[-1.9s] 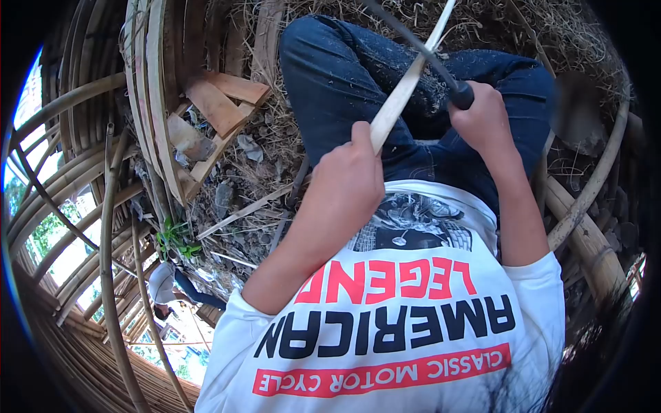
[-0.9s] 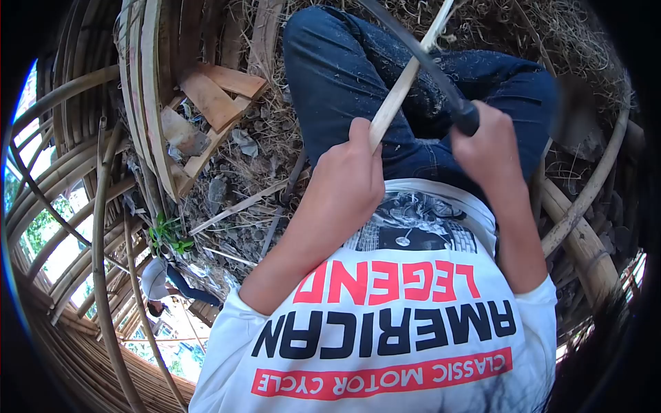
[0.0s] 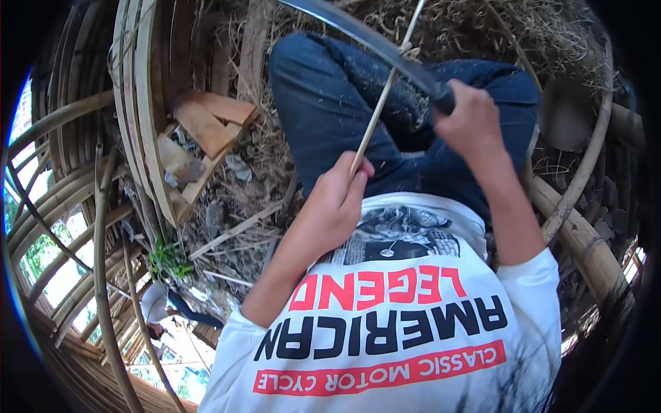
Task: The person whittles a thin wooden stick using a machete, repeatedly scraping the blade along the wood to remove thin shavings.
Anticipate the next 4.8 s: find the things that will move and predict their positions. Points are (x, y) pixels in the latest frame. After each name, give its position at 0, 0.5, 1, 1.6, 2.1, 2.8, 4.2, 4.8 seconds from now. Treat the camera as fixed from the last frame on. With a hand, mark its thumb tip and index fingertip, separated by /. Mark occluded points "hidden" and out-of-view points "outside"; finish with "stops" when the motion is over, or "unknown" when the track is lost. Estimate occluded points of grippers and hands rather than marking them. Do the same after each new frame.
machete with black handle: (362, 33) (344, 51) (360, 11) (342, 42) (361, 37) (346, 41) (364, 47) (377, 58)
thin wooden stick: (389, 83) (388, 74) (397, 60) (384, 75) (391, 74) (381, 79) (381, 78) (408, 50)
left hand: (362, 170)/(367, 169) (357, 174)/(363, 171) (364, 168)/(373, 164) (362, 167)/(367, 163) (368, 164)/(373, 160) (355, 172)/(361, 166) (350, 162)/(359, 151) (355, 145)/(374, 168)
right hand: (439, 100)/(448, 96) (443, 91)/(452, 83) (437, 81)/(445, 71) (438, 99)/(446, 91) (449, 105)/(458, 98) (438, 102)/(444, 96) (462, 113)/(470, 108) (434, 137)/(454, 137)

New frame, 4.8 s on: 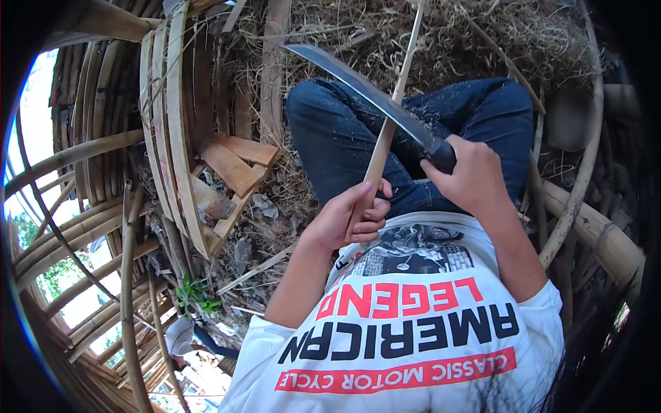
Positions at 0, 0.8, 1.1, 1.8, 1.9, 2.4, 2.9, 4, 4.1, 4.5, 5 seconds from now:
machete with black handle: (377, 98) (471, 154) (513, 121) hidden hidden (476, 3) (435, 6) (416, 43) (416, 29) (393, 76) (397, 78)
thin wooden stick: (401, 88) (374, 140) (357, 126) hidden hidden outside outside (495, 21) (500, 18) (480, 20) (466, 26)
left hand: (367, 175)/(385, 193) (367, 205)/(365, 205) (328, 263)/(326, 257) (415, 46)/(408, 51) (432, 36)/(430, 35) (468, 81)/(452, 63) (479, 85)/(459, 78) (470, 112)/(462, 120) (473, 108)/(469, 117) (469, 132)/(456, 126) (432, 118)/(425, 117)
right hand: (434, 160)/(451, 157) (469, 270)/(471, 276) (487, 299)/(489, 299) unknown

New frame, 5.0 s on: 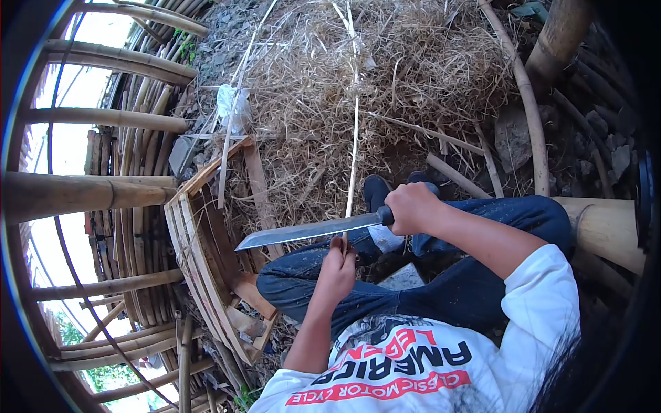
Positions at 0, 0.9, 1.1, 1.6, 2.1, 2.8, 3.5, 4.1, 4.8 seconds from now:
machete with black handle: (320, 228) (327, 219) (334, 204) (318, 205) (319, 216) (332, 184) (333, 186) (329, 187) (318, 221)
thin wooden stick: (354, 155) (349, 160) (335, 159) (319, 162) (346, 162) (334, 172) (333, 170) (329, 170) (344, 175)
left hand: (351, 246)/(349, 245) (342, 253)/(339, 252) (328, 255)/(324, 254) (320, 253)/(315, 255) (346, 254)/(336, 254) (330, 266)/(328, 267) (329, 264)/(329, 268) (328, 270)/(328, 274) (342, 276)/(341, 278)
right hand: (399, 221)/(401, 211) (400, 207)/(405, 197) (405, 199)/(409, 189) (395, 207)/(397, 198) (396, 210)/(397, 200) (406, 188)/(408, 182) (406, 182)/(409, 175) (403, 184)/(405, 175) (390, 204)/(391, 191)

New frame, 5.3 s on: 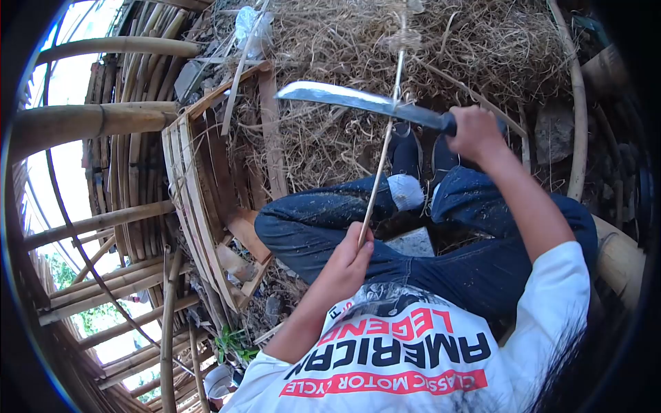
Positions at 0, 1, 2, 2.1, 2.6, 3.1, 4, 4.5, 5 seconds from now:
machete with black handle: (372, 102) (324, 186) (378, 84) (429, 41) (381, 24) (359, 93) (357, 110) (369, 78) (306, 228)
thin wooden stick: (389, 129) (384, 115) (391, 136) (375, 152) (359, 131) (366, 147) (362, 142) (363, 130) (364, 137)
left hand: (371, 244)/(370, 241) (362, 234)/(349, 234) (357, 281)/(355, 273) (343, 297)/(342, 289) (314, 281)/(329, 276) (338, 285)/(338, 288) (332, 288)/(338, 293) (330, 274)/(339, 279) (337, 287)/(345, 272)
right hand: (444, 133)/(452, 122) (403, 181)/(402, 171) (454, 105)/(458, 97) (479, 85)/(485, 81) (429, 80)/(436, 77) (428, 122)/(437, 117) (430, 113)/(430, 103) (433, 111)/(442, 100) (378, 223)/(381, 207)

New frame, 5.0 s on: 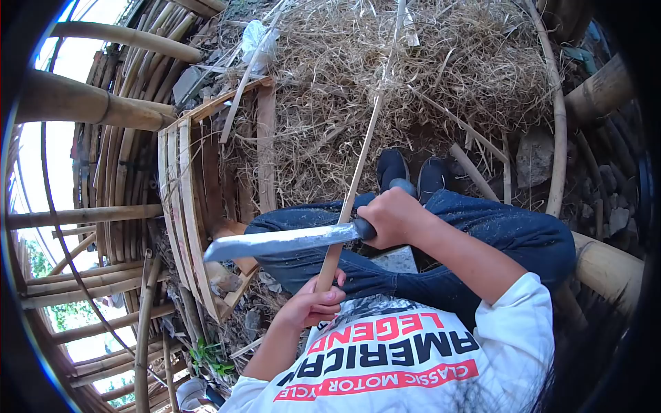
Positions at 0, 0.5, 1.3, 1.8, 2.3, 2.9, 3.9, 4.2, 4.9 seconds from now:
machete with black handle: (302, 237) (313, 207) (343, 149) (373, 101) (299, 195) (379, 97) (334, 132) (432, 101) (297, 214)
thin wooden stick: (364, 155) (368, 161) (362, 170) (372, 171) (363, 150) (372, 165) (358, 172) (372, 160) (358, 161)
left hand: (332, 292)/(339, 280) (359, 298)/(348, 280) (354, 303)/(343, 285) (355, 320)/(345, 301) (350, 291)/(339, 271) (352, 314)/(344, 296) (340, 322)/(327, 305) (358, 311)/(345, 294) (340, 287)/(328, 276)
right hand: (370, 235)/(373, 221) (389, 212)/(395, 204) (405, 180)/(415, 172) (430, 140)/(437, 135) (365, 211)/(370, 200) (428, 145)/(438, 142) (403, 151)/(406, 142) (445, 150)/(454, 150) (372, 221)/(378, 207)

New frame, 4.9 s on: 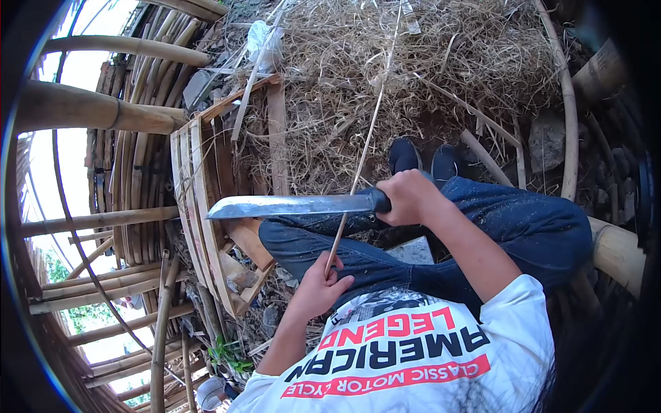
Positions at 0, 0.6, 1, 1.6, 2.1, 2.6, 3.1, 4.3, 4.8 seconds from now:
machete with black handle: (308, 204) (329, 178) (321, 183) (326, 193) (338, 158) (323, 183) (318, 210) (326, 195) (318, 220)
thin wooden stick: (366, 150) (371, 153) (367, 153) (374, 160) (370, 161) (372, 167) (377, 164) (374, 176) (382, 176)
left hand: (352, 278)/(340, 266) (351, 270)/(342, 258) (361, 268)/(354, 253) (354, 272)/(347, 257) (352, 278)/(345, 264) (367, 283)/(360, 265) (372, 280)/(368, 259) (365, 283)/(360, 265) (363, 282)/(357, 265)
right hand: (383, 210)/(388, 195) (398, 211)/(403, 204) (391, 224)/(396, 215) (402, 219)/(407, 211) (401, 206)/(407, 200) (390, 231)/(398, 224) (372, 246)/(399, 236) (377, 226)/(407, 231) (373, 242)/(407, 241)

